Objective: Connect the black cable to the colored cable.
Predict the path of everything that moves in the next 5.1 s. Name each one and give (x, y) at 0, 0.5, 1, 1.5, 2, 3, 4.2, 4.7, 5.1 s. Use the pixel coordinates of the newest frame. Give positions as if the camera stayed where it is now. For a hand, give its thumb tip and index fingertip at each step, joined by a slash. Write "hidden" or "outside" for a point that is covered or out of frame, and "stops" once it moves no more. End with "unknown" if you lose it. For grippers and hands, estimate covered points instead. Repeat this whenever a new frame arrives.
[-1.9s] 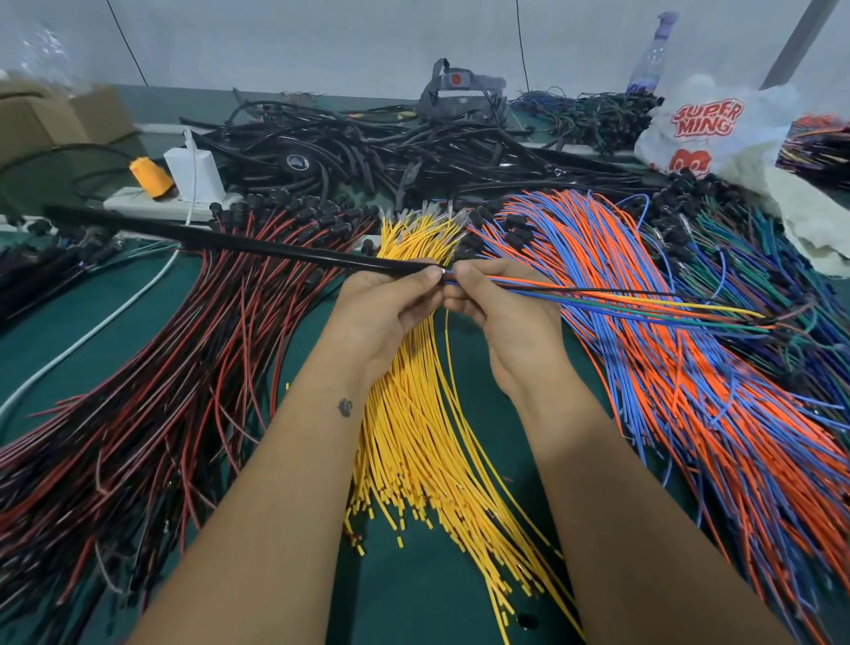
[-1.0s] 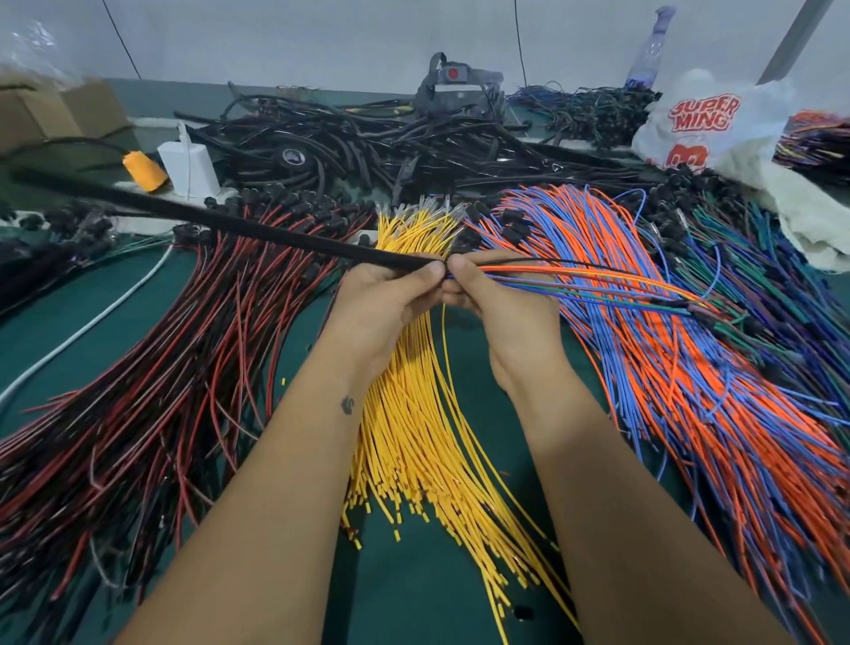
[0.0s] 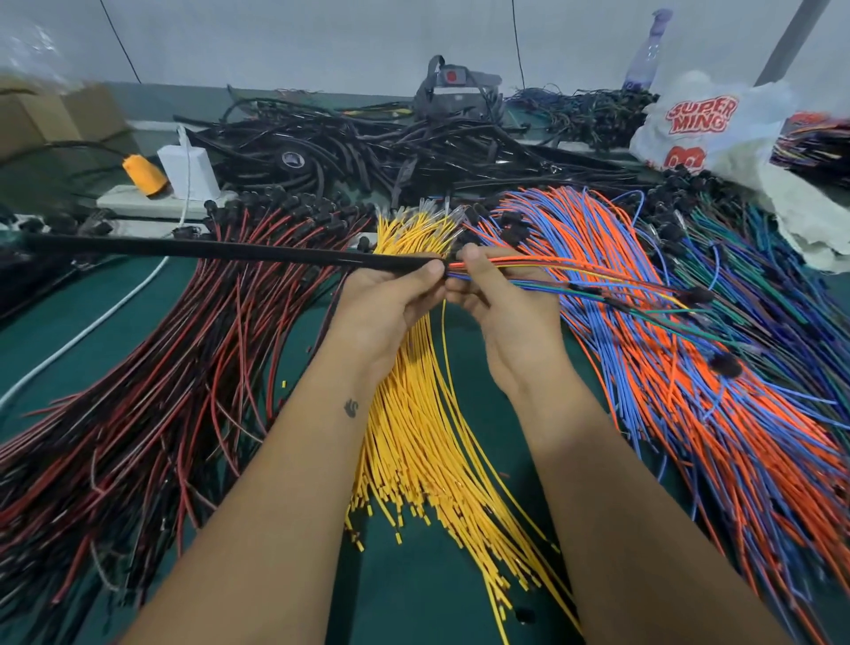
black cable sleeve: (232, 251) (222, 264) (217, 255) (242, 269) (258, 273) (268, 275) (287, 254) (278, 263) (278, 266)
multicolored wire bundle with connectors: (564, 277) (565, 268) (547, 279) (546, 258) (540, 272) (529, 264) (534, 269) (521, 266) (518, 262)
left hand: (439, 269)/(442, 265) (428, 264)/(429, 262) (423, 265)/(424, 260) (406, 240)/(413, 253) (424, 258)/(428, 263) (418, 244)/(425, 259) (424, 260)/(416, 238) (425, 261)/(420, 258) (426, 252)/(425, 258)
right hand: (467, 250)/(464, 252) (529, 232)/(519, 250) (485, 244)/(480, 244) (509, 232)/(509, 237) (468, 261)/(475, 258) (472, 255)/(476, 250) (461, 273)/(472, 262) (472, 254)/(478, 248) (488, 251)/(494, 245)

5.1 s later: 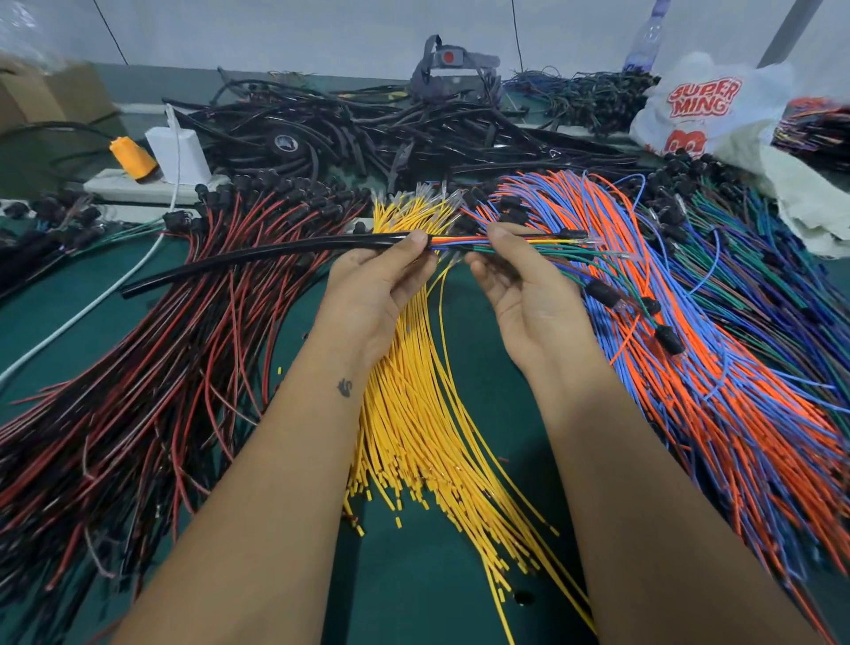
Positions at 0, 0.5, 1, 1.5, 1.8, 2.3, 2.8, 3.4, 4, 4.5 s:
black cable sleeve: (272, 250) (284, 246) (279, 256) (268, 258) (267, 257) (262, 266) (256, 264) (259, 246) (254, 257) (247, 254)
multicolored wire bundle with connectors: (518, 246) (520, 252) (515, 245) (514, 246) (513, 247) (495, 244) (493, 244) (497, 251) (481, 249) (467, 241)
left hand: (423, 236)/(422, 242) (439, 250)/(445, 243) (431, 241)/(432, 242) (429, 246)/(425, 230) (433, 247)/(428, 231) (429, 244)/(424, 231) (417, 232)/(415, 228) (442, 248)/(439, 239) (419, 234)/(414, 228) (408, 232)/(395, 229)
right hand: (487, 234)/(493, 228) (460, 243)/(459, 234) (461, 242)/(467, 233) (465, 238)/(472, 236) (462, 242)/(468, 240) (457, 234)/(451, 227) (477, 234)/(482, 219) (453, 247)/(462, 235) (493, 225)/(475, 213) (489, 223)/(455, 259)

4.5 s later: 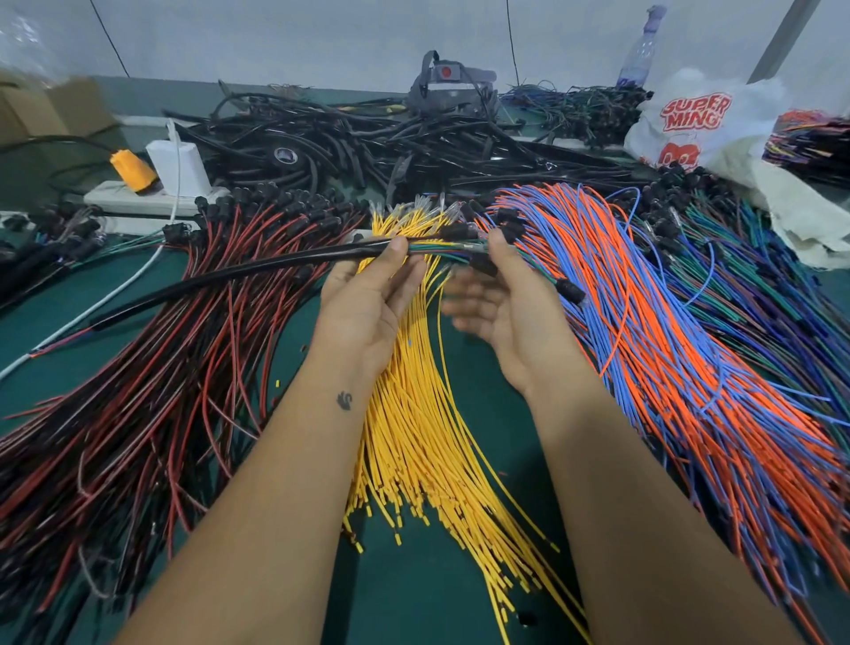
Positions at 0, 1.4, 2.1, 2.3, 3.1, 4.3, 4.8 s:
black cable sleeve: (246, 267) (250, 273) (249, 272) (251, 268) (260, 263) (235, 291) (241, 292)
left hand: (406, 245)/(394, 243) (412, 245)/(410, 249) (413, 248)/(409, 247) (419, 251)/(419, 250) (427, 251)/(423, 248) (405, 245)/(402, 244) (405, 241)/(400, 239)
right hand: (486, 237)/(452, 272) (470, 259)/(460, 259) (465, 258)/(460, 246) (451, 259)/(447, 251) (467, 251)/(458, 247) (474, 236)/(481, 215) (558, 229)/(495, 227)

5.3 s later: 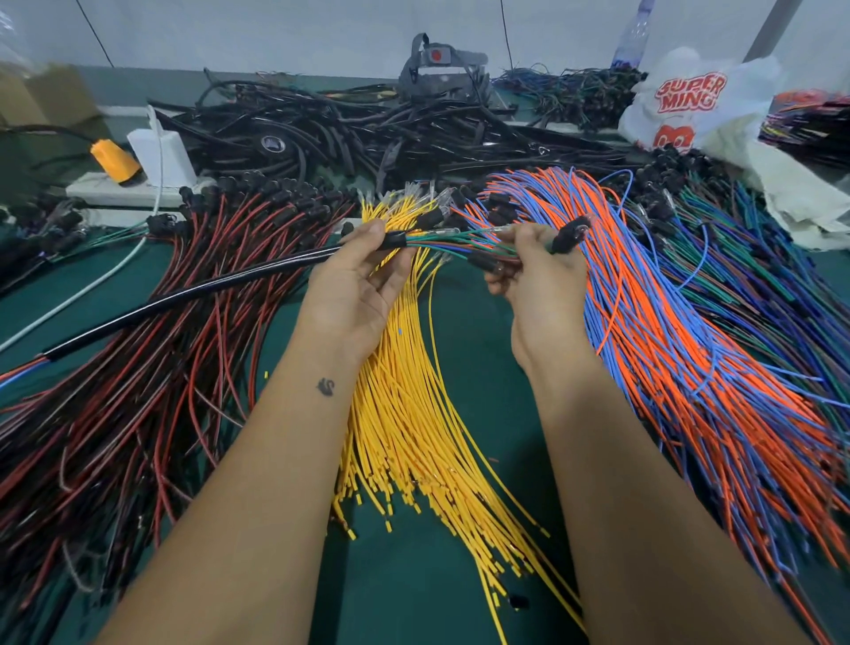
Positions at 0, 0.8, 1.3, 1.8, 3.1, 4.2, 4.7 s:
black cable sleeve: (219, 283) (217, 283) (227, 277) (228, 281) (233, 268) (274, 243) outside
multicolored wire bundle with connectors: (467, 243) (465, 241) (470, 246) (469, 243) (470, 240) (512, 241) hidden
left hand: (388, 229)/(387, 229) (395, 229)/(396, 232) (401, 229)/(406, 228) (408, 238)/(406, 220) (410, 238)/(407, 228) (401, 237)/(390, 242) (142, 66)/(99, 98)
right hand: (522, 230)/(507, 236) (477, 233)/(479, 230) (438, 246)/(447, 235) (460, 235)/(472, 223) (475, 221)/(467, 208) (504, 221)/(502, 208) (183, 198)/(199, 175)

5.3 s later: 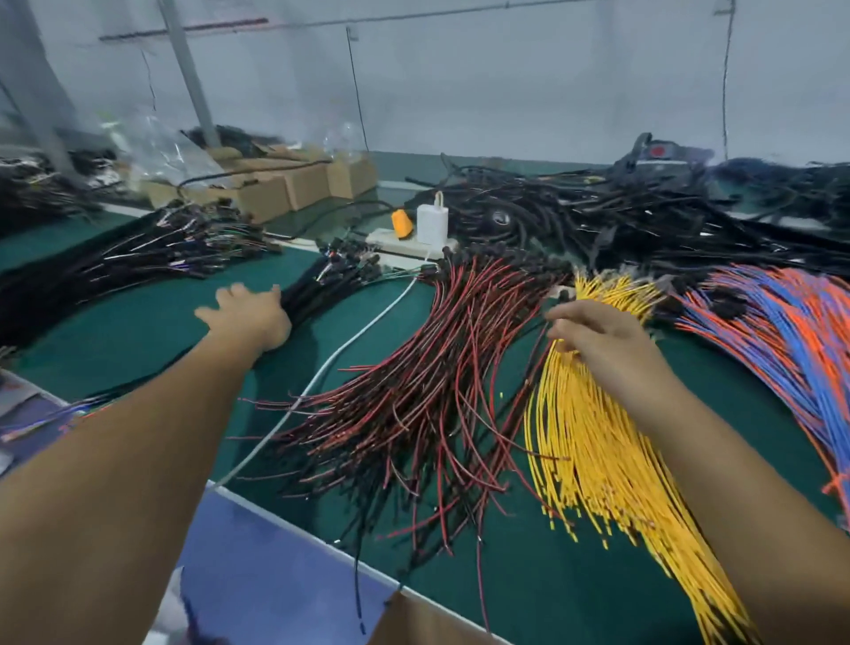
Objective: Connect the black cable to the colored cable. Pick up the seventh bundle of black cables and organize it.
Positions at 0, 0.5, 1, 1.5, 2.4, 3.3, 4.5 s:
black cable sleeve: (219, 348) (281, 318) (281, 318) (281, 318) (281, 318) hidden hidden
red and black wire with connector: hidden hidden hidden hidden (525, 313) (601, 115) (563, 277)
left hand: (277, 312)/(273, 287) (561, 337)/(543, 339) (527, 298)/(534, 311) (527, 297)/(533, 304) (517, 324)/(514, 325) (586, 105)/(573, 117) (569, 265)/(572, 279)
right hand: (555, 315)/(539, 312) (640, 362)/(633, 342) (641, 359)/(632, 351) (643, 362)/(633, 353) (635, 367)/(628, 348) (465, 387)/(445, 403) (646, 263)/(693, 214)

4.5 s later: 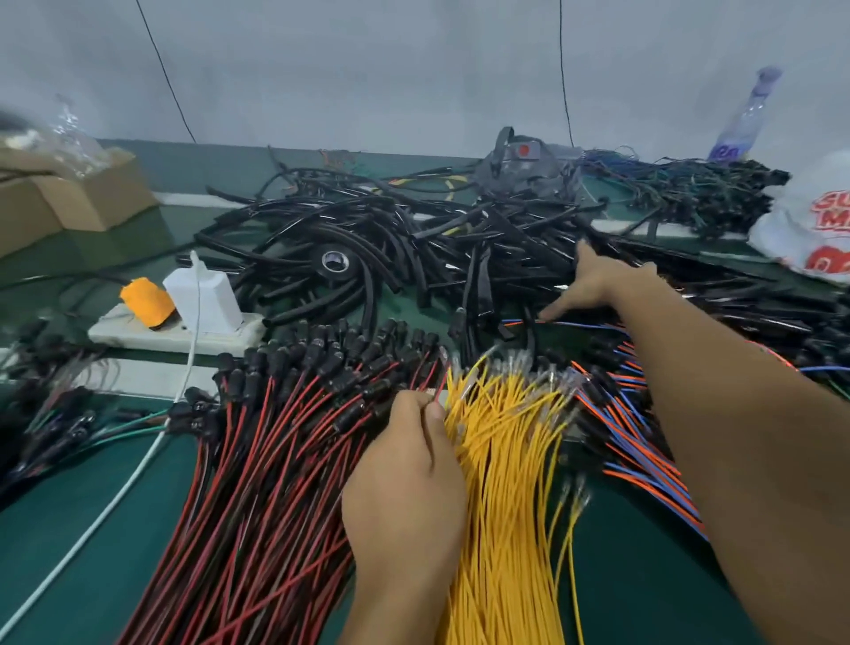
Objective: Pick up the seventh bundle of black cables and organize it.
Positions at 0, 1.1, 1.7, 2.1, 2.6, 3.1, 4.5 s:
red and black wire with connector: (425, 419) (469, 541) (583, 594) (608, 609) (606, 514) (470, 558) (451, 456)
single yellow wire: hidden outside outside outside (616, 643) (457, 557) (481, 443)
left hand: (431, 403)/(442, 411) (488, 516)/(521, 536) (573, 557)/(618, 566) (607, 578)/(656, 600) (590, 413)/(639, 435) (436, 378)/(457, 397) (336, 429)/(353, 423)
right hand: (536, 315)/(579, 240) (568, 592)/(588, 616) (629, 574)/(654, 547) (636, 578)/(650, 590) (591, 543)/(544, 549) (511, 606)/(501, 621) (552, 600)/(528, 625)

